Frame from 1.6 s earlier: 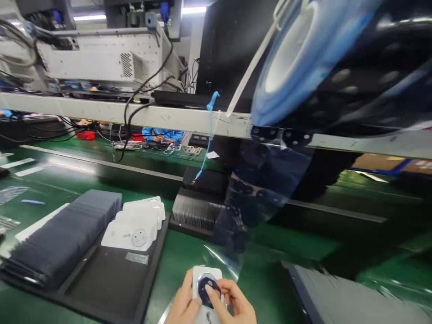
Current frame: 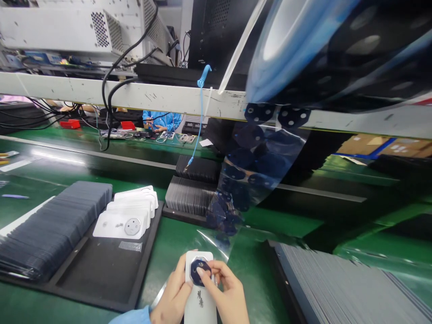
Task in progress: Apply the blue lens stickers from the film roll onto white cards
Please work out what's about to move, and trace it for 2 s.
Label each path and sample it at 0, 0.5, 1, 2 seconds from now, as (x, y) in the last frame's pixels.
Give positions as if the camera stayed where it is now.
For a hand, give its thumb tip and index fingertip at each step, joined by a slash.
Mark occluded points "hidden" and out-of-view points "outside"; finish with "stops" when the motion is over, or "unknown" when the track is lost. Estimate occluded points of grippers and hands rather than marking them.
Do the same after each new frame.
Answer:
left hand: (191, 276)/(194, 252) (193, 274)/(195, 253) (197, 270)/(197, 255) (201, 270)/(198, 263)
right hand: (201, 270)/(204, 270) (200, 269)/(204, 269) (201, 267)/(218, 245) (207, 267)/(197, 259)

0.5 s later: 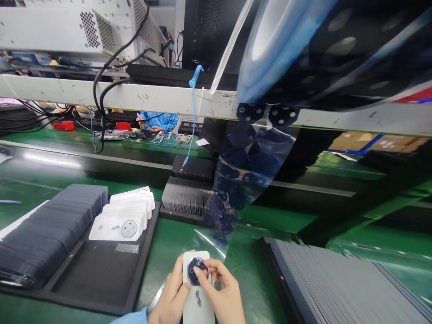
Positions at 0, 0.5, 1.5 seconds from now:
left hand: (190, 275)/(192, 253) (194, 270)/(193, 255) (197, 270)/(195, 263)
right hand: (197, 269)/(201, 269) (197, 266)/(214, 244) (203, 267)/(194, 259)

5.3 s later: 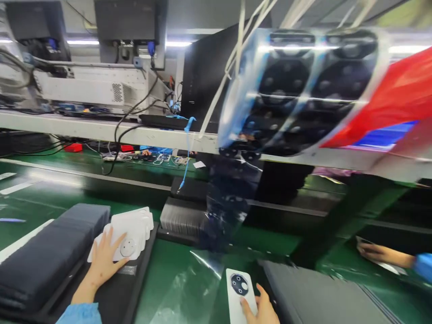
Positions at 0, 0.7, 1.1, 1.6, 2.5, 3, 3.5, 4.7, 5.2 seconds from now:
white card with camera ring: (115, 248) (126, 257) (166, 292) (167, 297) (171, 301) (175, 298) (173, 292) (184, 292) (195, 303)
round dark blue lens sticker: hidden hidden hidden hidden (198, 283) (201, 283) (196, 284) (218, 283) (198, 290)
clear film strip of lens stickers: (228, 202) (220, 213) (216, 210) (216, 210) (222, 213) (223, 210) (218, 206) (225, 205) (225, 205)
left hand: (124, 255)/(124, 236) (124, 242)/(118, 236) (173, 266)/(178, 267) (178, 271)/(185, 271) (181, 276)/(188, 277) (183, 278)/(190, 277) (179, 271)/(185, 268) (181, 272)/(178, 273) (190, 286)/(198, 282)

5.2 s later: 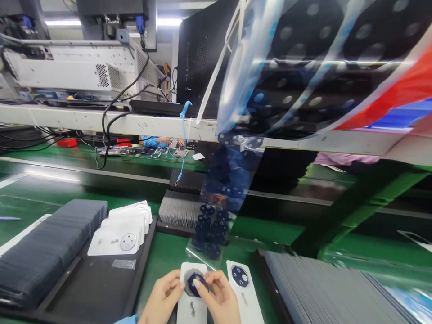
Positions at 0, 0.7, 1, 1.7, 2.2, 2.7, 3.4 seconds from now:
white card with camera ring: (192, 301) (194, 301) (195, 303) (192, 308) (192, 309) (195, 309) (196, 309)
left hand: (188, 282)/(197, 276) (190, 283)/(198, 273) (190, 283)/(199, 273) (190, 282)/(199, 272) (190, 282)/(199, 273) (191, 284)/(199, 275) (195, 288)/(192, 285)
right hand: (198, 281)/(209, 287) (196, 280)/(208, 289) (196, 281)/(208, 288) (195, 282)/(208, 290) (195, 281)/(207, 288) (195, 280)/(206, 288) (199, 277)/(201, 271)

